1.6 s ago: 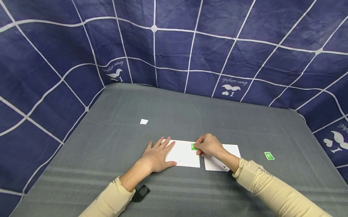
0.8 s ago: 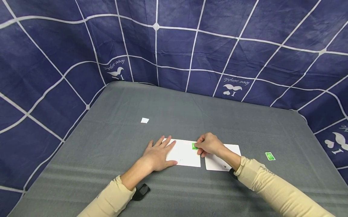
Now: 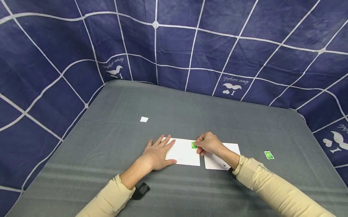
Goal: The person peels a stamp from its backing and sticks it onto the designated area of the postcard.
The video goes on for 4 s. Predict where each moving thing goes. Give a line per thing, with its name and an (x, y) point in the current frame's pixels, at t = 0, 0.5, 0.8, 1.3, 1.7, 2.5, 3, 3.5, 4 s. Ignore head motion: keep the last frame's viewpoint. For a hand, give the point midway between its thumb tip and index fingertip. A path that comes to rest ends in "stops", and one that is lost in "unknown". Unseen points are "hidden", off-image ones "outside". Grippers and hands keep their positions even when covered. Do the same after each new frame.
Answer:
white postcard with dark logo: (222, 156) (222, 156) (222, 156) (222, 156) (222, 156) (222, 156) (226, 155) (229, 153) (229, 152)

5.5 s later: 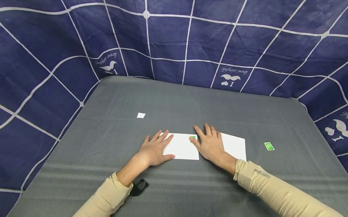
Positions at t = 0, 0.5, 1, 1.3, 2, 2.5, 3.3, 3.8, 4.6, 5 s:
green postage stamp: (269, 146) (269, 146) (269, 146) (269, 146) (269, 146) (269, 146) (269, 146) (270, 145) (271, 142) (271, 139)
right hand: (191, 133) (191, 132) (194, 131) (192, 131) (190, 129) (192, 128) (218, 122) (271, 140) (276, 146) (275, 143)

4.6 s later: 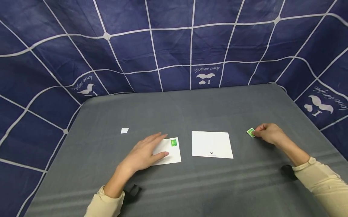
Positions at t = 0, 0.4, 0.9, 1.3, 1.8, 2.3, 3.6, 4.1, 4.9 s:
green postage stamp: (251, 132) (251, 128) (228, 134) (209, 142) (201, 137) (200, 137) stops
left hand: (165, 146) (175, 148) (200, 144) (206, 145) (197, 140) (197, 142) (194, 135) (193, 134) (193, 140)
right hand: (255, 135) (254, 132) (230, 138) (211, 146) (202, 140) (204, 140) (201, 138) (199, 139) (199, 142)

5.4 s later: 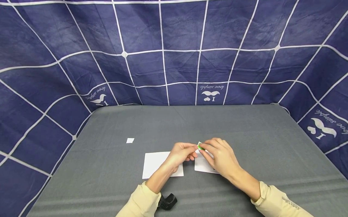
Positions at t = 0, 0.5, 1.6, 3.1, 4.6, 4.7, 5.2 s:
green postage stamp: (200, 146) (197, 144) (193, 140) (193, 137) (195, 139) stops
left hand: (197, 150) (196, 149) (194, 145) (193, 142) stops
right hand: (198, 150) (197, 148) (194, 144) (194, 141) stops

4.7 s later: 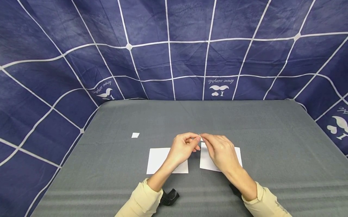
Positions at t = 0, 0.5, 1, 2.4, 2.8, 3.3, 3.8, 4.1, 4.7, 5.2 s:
white stamp backing paper: hidden (201, 139) (202, 138) (202, 139) (202, 139) (202, 139) (202, 139) (202, 138) (201, 137) (182, 129)
left hand: (200, 140) (200, 140) (200, 140) (199, 139) (199, 139) (199, 139) (199, 140) (199, 140) (198, 139) (177, 130)

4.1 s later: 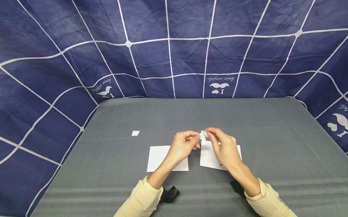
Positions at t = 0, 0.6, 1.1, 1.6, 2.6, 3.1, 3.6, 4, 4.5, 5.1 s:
green postage stamp: (205, 134) (205, 132) (206, 131) (206, 131) (205, 132) (203, 132) (202, 133) (200, 137) (202, 140) (203, 145)
white stamp backing paper: (203, 136) (202, 136) (182, 127) (147, 128) (135, 133) stops
left hand: (199, 138) (198, 137) (177, 129) (141, 128) (127, 132) (187, 135) (198, 138) (196, 139) (198, 141) (200, 145)
right hand: (207, 133) (207, 133) (208, 133) (208, 133) (207, 133) (204, 135) (200, 139) (200, 139) (203, 141) (204, 148)

